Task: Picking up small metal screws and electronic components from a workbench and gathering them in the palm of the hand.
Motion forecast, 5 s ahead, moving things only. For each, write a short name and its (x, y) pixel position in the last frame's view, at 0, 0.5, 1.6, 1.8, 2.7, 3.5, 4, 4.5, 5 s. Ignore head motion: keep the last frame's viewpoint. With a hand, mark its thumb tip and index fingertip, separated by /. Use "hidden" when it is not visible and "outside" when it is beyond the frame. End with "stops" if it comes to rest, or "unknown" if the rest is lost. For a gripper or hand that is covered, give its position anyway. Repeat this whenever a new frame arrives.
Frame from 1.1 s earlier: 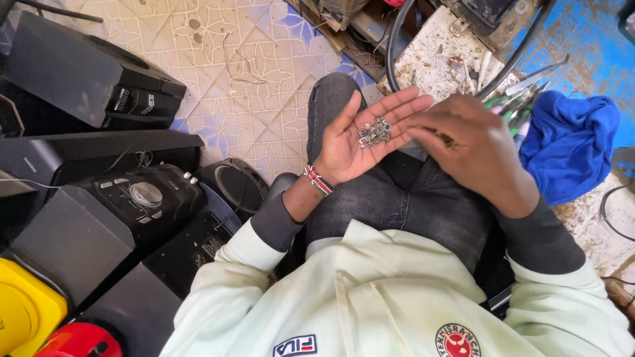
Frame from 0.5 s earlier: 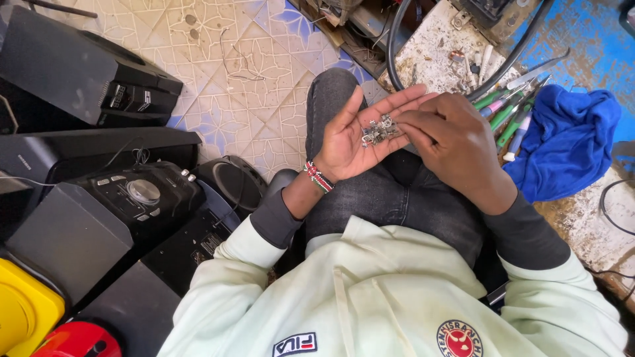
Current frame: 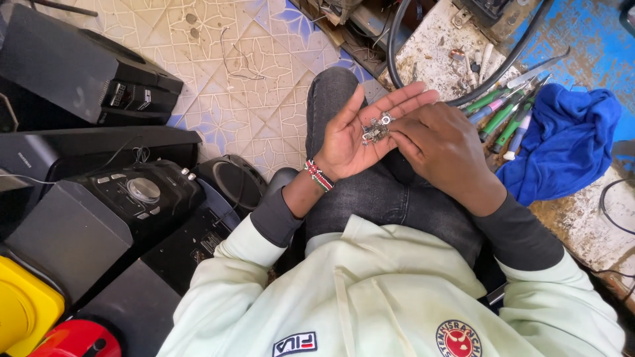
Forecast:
bunch of small metal screws and components: (376, 129) (378, 131) (395, 131) (396, 132) (371, 127) stops
left hand: (361, 86)/(422, 86) (360, 86)/(422, 87) (385, 88)/(437, 89) (389, 88)/(439, 90) (340, 82)/(413, 84) (334, 80)/(413, 83) (336, 79)/(417, 88) stops
right hand: (394, 131)/(394, 127) (430, 123)/(420, 123) unknown

